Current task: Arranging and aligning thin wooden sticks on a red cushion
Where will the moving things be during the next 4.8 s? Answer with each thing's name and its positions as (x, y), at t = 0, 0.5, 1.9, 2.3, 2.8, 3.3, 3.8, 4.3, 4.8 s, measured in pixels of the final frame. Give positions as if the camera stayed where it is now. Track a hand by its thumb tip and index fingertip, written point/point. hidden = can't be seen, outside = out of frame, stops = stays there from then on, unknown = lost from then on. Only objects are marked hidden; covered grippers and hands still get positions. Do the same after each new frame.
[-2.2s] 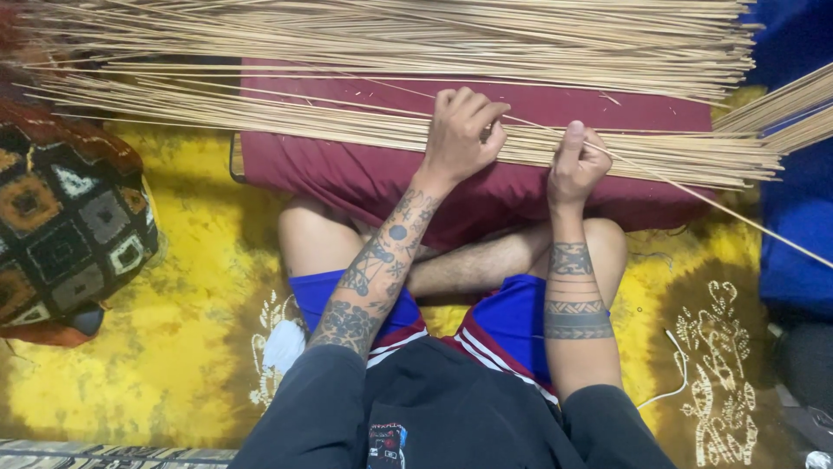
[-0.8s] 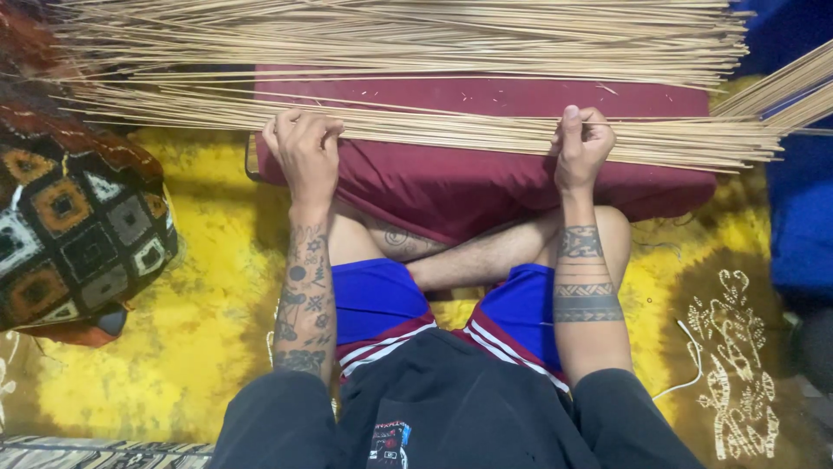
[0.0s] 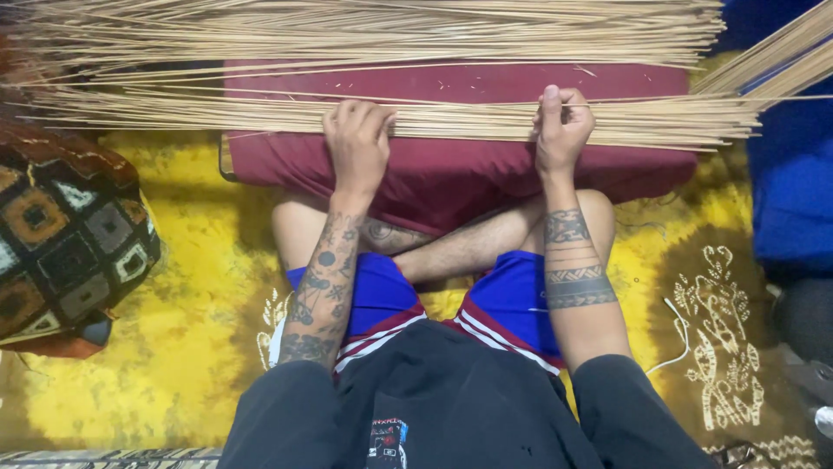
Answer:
bundle of thin wooden sticks: (401, 120) (401, 120) (427, 124) (431, 123) (430, 123) (431, 124) (436, 126) (434, 125) (423, 134)
left hand: (395, 116)/(396, 114) (279, 106)/(276, 99) (507, 141)/(500, 105) (508, 141)/(500, 111) (486, 134)/(495, 120) (503, 138)/(496, 130) (528, 143)/(520, 136) (532, 145)/(524, 139) (498, 144)/(500, 116)
right hand: (550, 87)/(539, 105) (573, 81)/(572, 94) (757, 115)/(746, 107) (775, 121)/(758, 111) (808, 114)/(775, 93) (791, 110)/(753, 96) (791, 125)/(762, 105) (793, 129)/(767, 131) (774, 113)/(759, 117)

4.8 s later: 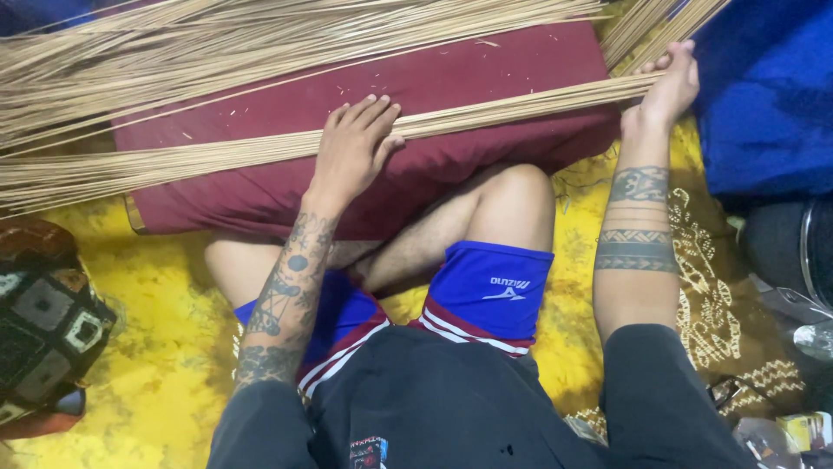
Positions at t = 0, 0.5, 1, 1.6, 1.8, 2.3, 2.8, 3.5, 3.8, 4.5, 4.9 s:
bundle of thin wooden sticks: (332, 141) (322, 142) (314, 134) stops
thin wooden stick: hidden hidden (298, 86) (382, 86) (393, 100) (332, 119) (356, 139) (433, 174) (425, 174) (423, 168) (390, 154)
left hand: (403, 138)/(398, 108) (398, 133)/(393, 107) (358, 107)/(348, 74) (265, 84)/(278, 68) (288, 80)/(293, 79) (232, 101)/(237, 91) (227, 120)/(225, 115) (257, 133)/(259, 119) (259, 134)/(266, 122) (222, 145)/(237, 132) (233, 141)/(245, 131)
right hand: (686, 42)/(672, 49) (521, 63)/(517, 57) (374, 71)/(375, 69) (484, 101)/(482, 98) (475, 116)/(488, 116) (457, 131)/(462, 128) (432, 154)/(433, 154) (396, 170)/(389, 167) (397, 171)/(389, 169) (400, 167)/(390, 164) (410, 158)/(402, 151)

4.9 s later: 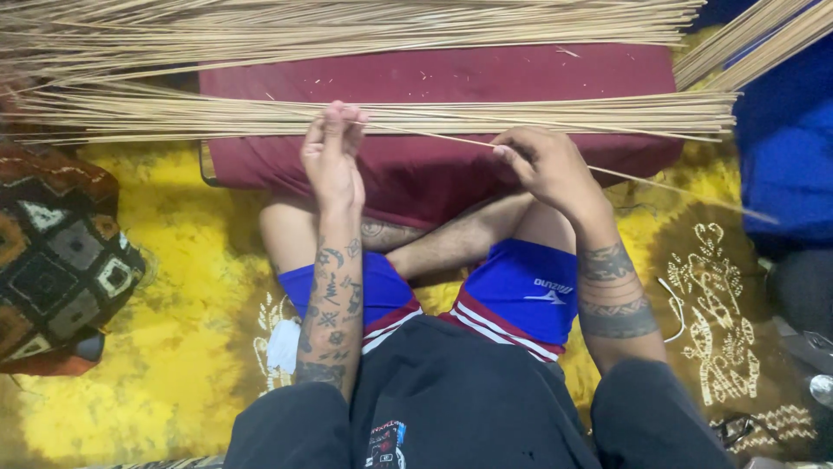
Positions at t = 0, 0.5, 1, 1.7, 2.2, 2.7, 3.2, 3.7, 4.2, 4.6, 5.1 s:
thin wooden stick: (482, 145) (360, 137) (445, 98) hidden hidden hidden hidden hidden hidden hidden hidden
thin wooden stick: hidden hidden hidden hidden hidden hidden (348, 74) (354, 65) (413, 75) (456, 80) (451, 92)
left hand: (328, 111)/(338, 104) (224, 139)/(178, 170) (406, 111)/(378, 81) (535, 119)/(542, 102) (536, 120)/(541, 103) (519, 108)/(518, 75) (381, 72)/(377, 60) (366, 62)/(368, 59) (401, 70)/(399, 68) (409, 79)/(389, 89) (301, 37)/(300, 33)
right hand: (498, 152)/(490, 145) (566, 121)/(567, 115) (746, 131)/(776, 122) (754, 87)/(742, 83) (757, 105)/(737, 94) (543, 94)/(556, 59) (519, 102)/(530, 76) (519, 102)/(529, 77) (513, 82)/(523, 52) (538, 105)/(540, 107) (553, 125)/(558, 129)

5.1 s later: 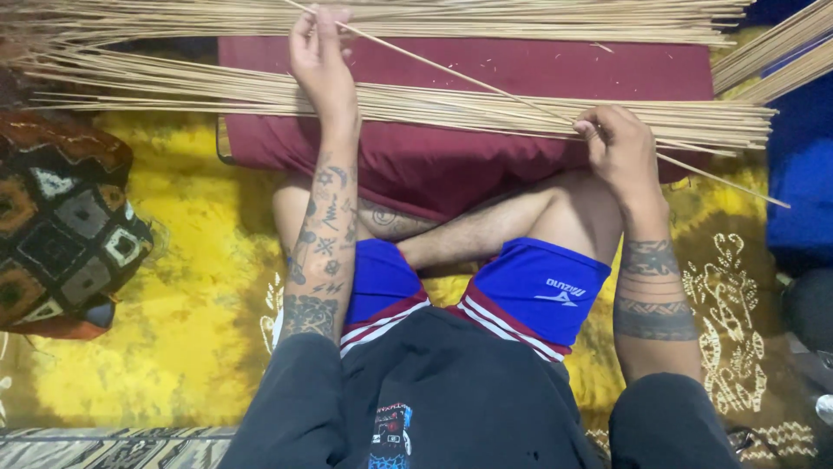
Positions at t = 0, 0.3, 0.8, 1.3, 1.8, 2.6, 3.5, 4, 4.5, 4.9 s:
thin wooden stick: (475, 82) (531, 124) (548, 167) (553, 170) (547, 167) (458, 159) hidden hidden hidden hidden
left hand: (323, 15)/(322, 10) (431, 74)/(430, 75) (405, 91)/(409, 91) (389, 101)/(397, 91) (364, 108)/(371, 106) (356, 125)/(366, 128) (512, 130)/(504, 98) (567, 119)/(572, 98) (562, 116)/(569, 94) (560, 122)/(565, 99)
right hand: (579, 124)/(583, 128) (553, 133)/(552, 135) (512, 154)/(510, 160) (504, 155)/(491, 152) (502, 158)/(493, 153) (540, 186)/(533, 179) (734, 129)/(745, 116) (756, 145)/(766, 140) (793, 112)/(772, 93) (785, 96)/(758, 97)

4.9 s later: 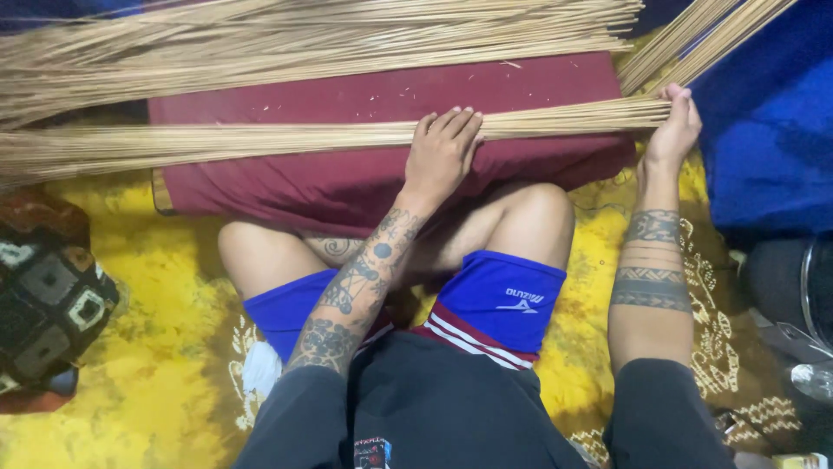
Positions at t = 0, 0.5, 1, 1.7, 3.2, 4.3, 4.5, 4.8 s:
thin wooden stick: hidden hidden (336, 98) (464, 164) (386, 128) (362, 130) (348, 128) (349, 134)
left hand: (480, 138)/(481, 117) (390, 116)/(385, 94) (320, 122)/(311, 109) (210, 114)/(213, 97) (299, 104)/(303, 94) (332, 110)/(333, 108) (349, 117)/(348, 110) (360, 125)/(357, 117)
right hand: (686, 88)/(665, 92) (419, 101)/(414, 76) (392, 87)/(394, 91) (502, 168)/(505, 171) (397, 134)/(397, 125) (390, 148)/(397, 140) stops

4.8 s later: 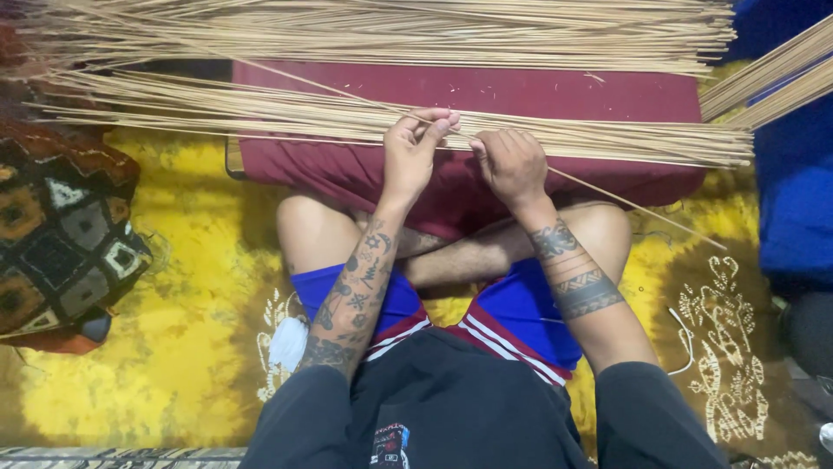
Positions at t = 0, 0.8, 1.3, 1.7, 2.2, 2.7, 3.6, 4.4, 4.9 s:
thin wooden stick: (436, 126) (389, 135) (409, 137) (404, 141) hidden hidden hidden hidden hidden
left hand: (450, 118)/(447, 110) (255, 108)/(233, 106) (332, 118)/(309, 117) (342, 111)/(300, 96) (448, 124)/(448, 108) (457, 149)/(445, 125) (444, 131)/(437, 115) (291, 172)/(239, 174) (251, 169)/(230, 155)
right hand: (473, 146)/(477, 141) (485, 140)/(486, 137) (486, 144)/(494, 133) (483, 141)/(494, 134) (493, 129)/(511, 98) (487, 138)/(497, 125) (501, 134)/(506, 107) (490, 128)/(502, 99) (491, 129)/(502, 99)

